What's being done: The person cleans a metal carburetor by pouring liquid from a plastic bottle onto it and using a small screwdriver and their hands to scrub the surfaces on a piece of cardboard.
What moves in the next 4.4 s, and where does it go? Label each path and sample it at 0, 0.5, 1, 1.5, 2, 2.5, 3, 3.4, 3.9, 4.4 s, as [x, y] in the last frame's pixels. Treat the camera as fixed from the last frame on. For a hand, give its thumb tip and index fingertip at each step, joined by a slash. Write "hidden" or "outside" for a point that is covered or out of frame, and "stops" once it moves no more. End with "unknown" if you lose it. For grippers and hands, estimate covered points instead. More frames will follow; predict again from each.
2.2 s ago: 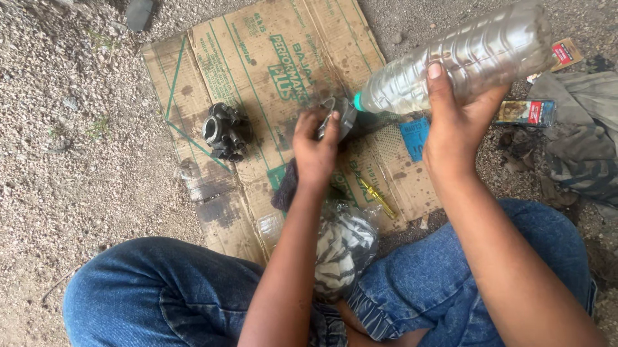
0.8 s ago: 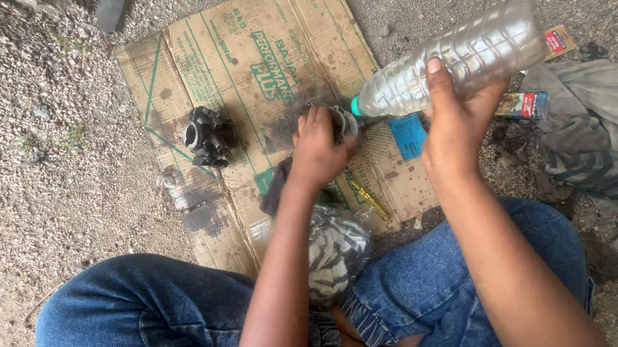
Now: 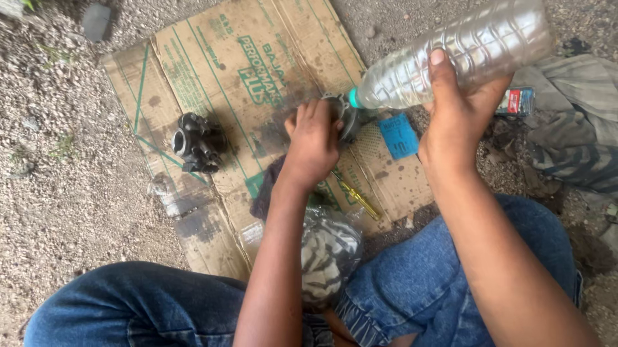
clear plastic bottle with green cap: [454, 54] [465, 54] [462, 56] [465, 53] [454, 60] [456, 63] [452, 64] [430, 66] [409, 80] [404, 82]
round silver metal carburetor part: [333, 119] [332, 113] [337, 121] [343, 129] [325, 128] [323, 125] [329, 130] [309, 135] [302, 142] [302, 137]
dark purple and green rag: [272, 191] [278, 180] [297, 191] [303, 192] [278, 185] [280, 185] [293, 179] [295, 192] [255, 177] [255, 177]
left hand: [338, 124]/[333, 116] [372, 110]/[346, 109] [337, 131]/[335, 120] [358, 139]/[350, 104] [358, 134]/[347, 113] [351, 120]/[328, 103] [351, 155]/[341, 115] [327, 152]/[342, 120] [340, 166]/[322, 133] [325, 155]/[323, 131]
right hand: [439, 60]/[494, 37] [451, 56]/[514, 36] [448, 55]/[516, 35] [453, 55]/[511, 37] [440, 59]/[504, 38] [436, 65]/[504, 37] [433, 66]/[494, 38] [415, 71]/[468, 46] [397, 82]/[451, 52] [382, 91]/[432, 63]

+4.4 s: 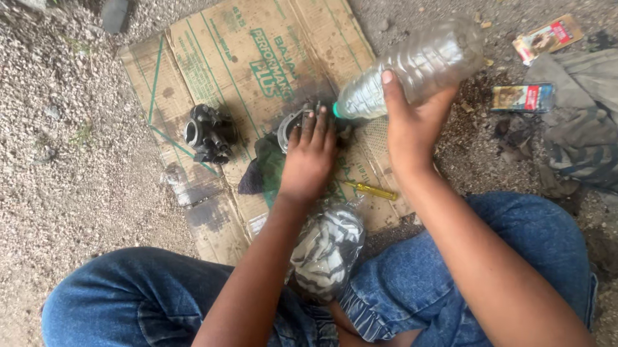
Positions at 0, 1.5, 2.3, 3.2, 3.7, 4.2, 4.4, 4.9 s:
clear plastic bottle with green cap: [409, 71] [406, 65] [402, 62] [407, 61] [426, 60] [416, 66] [416, 68] [412, 64]
round silver metal carburetor part: [307, 129] [305, 131] [305, 129] [311, 123] [320, 125] [318, 121] [319, 121] [306, 120]
left hand: [330, 147]/[328, 123] [331, 144]/[324, 117] [317, 157]/[315, 122] [326, 147]/[314, 137] [316, 127]/[311, 128] [329, 143]/[320, 134] [334, 146]/[322, 140] [331, 135]/[317, 127]
right hand: [387, 81]/[439, 52] [384, 74]/[437, 47] [378, 74]/[427, 48] [383, 70]/[432, 43] [404, 65]/[450, 43] [398, 62]/[442, 42] [397, 68]/[439, 48] [389, 69]/[439, 45]

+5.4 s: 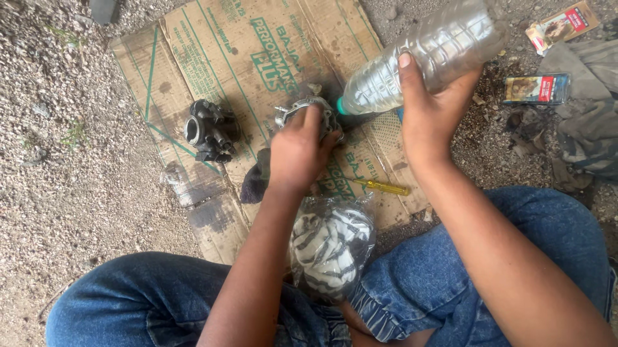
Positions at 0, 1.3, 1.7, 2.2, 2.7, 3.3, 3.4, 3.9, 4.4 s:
clear plastic bottle with green cap: [424, 60] [423, 48] [398, 49] [396, 36] [405, 36] [413, 32] [413, 31] [417, 31] [419, 33]
left hand: [336, 133]/[320, 117] [340, 154]/[324, 111] [337, 175]/[323, 128] [336, 141]/[312, 105] [336, 145]/[347, 110] [332, 140]/[335, 100] [332, 145]/[348, 114] [329, 139]/[279, 108] [303, 129]/[300, 131]
right hand: [405, 63]/[457, 41] [412, 56]/[462, 29] [380, 49]/[428, 14] [369, 59]/[427, 22] [378, 56]/[441, 20] [389, 56]/[448, 10] [390, 53]/[448, 16] [391, 44]/[456, 11] [404, 51]/[457, 13]

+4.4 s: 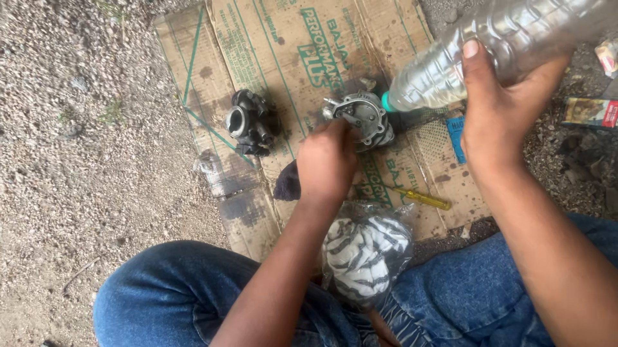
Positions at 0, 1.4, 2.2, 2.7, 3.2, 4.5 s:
clear plastic bottle with green cap: [492, 46] [491, 52] [475, 54] [472, 57] [459, 62] [422, 54]
left hand: [353, 132]/[349, 134] [376, 157]/[378, 114] [334, 132]/[329, 132] [328, 139]/[325, 138] [325, 134]/[324, 132] [325, 127]/[327, 119]
right hand: [474, 63]/[536, 30] [489, 66]/[566, 27] [473, 60]/[537, 22] [463, 57]/[521, 22] [451, 70]/[510, 30] [402, 63]/[455, 27]

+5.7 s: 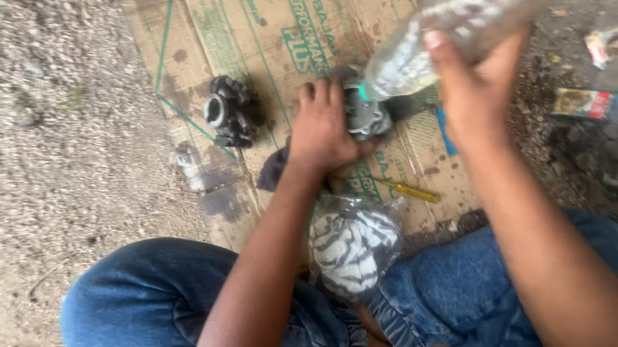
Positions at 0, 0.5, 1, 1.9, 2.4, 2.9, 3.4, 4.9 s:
clear plastic bottle with green cap: [442, 40] [500, 25] [494, 30] [484, 34] [482, 37] [480, 35] [476, 36] [471, 39]
left hand: [372, 144]/[334, 79] [375, 134]/[346, 70] [370, 144]/[351, 75] [374, 141]/[352, 73] [377, 141]/[354, 73] [375, 140]/[354, 71] stops
right hand: [432, 44]/outside [547, 7]/outside [518, 5]/outside [503, 15]/outside [504, 19]/outside [498, 21]/outside [494, 16]/outside [491, 19]/outside

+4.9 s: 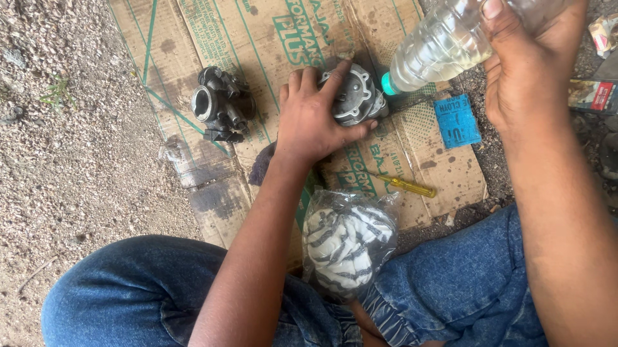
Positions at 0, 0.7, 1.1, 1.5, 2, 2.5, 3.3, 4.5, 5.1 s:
clear plastic bottle with green cap: [468, 31] [468, 28] [467, 28] [465, 34] [463, 35] [460, 36] [457, 37] [455, 38] [467, 34]
round silver metal carburetor part: [353, 94] [352, 93] [352, 93] [352, 93] [352, 93] [352, 93] [352, 93] [352, 95] [340, 81]
left hand: [374, 130]/[346, 60] [372, 130]/[345, 58] [374, 130]/[345, 60] [374, 129]/[344, 59] [374, 128]/[345, 58] [373, 129]/[345, 58] [375, 130]/[346, 59] [373, 131]/[345, 61] [347, 116]/[377, 80]
right hand: [489, 10]/outside [489, 4]/outside [487, 6]/outside [485, 7]/outside [481, 6]/outside [478, 11]/outside [474, 10]/outside [469, 17]/outside [488, 13]/outside

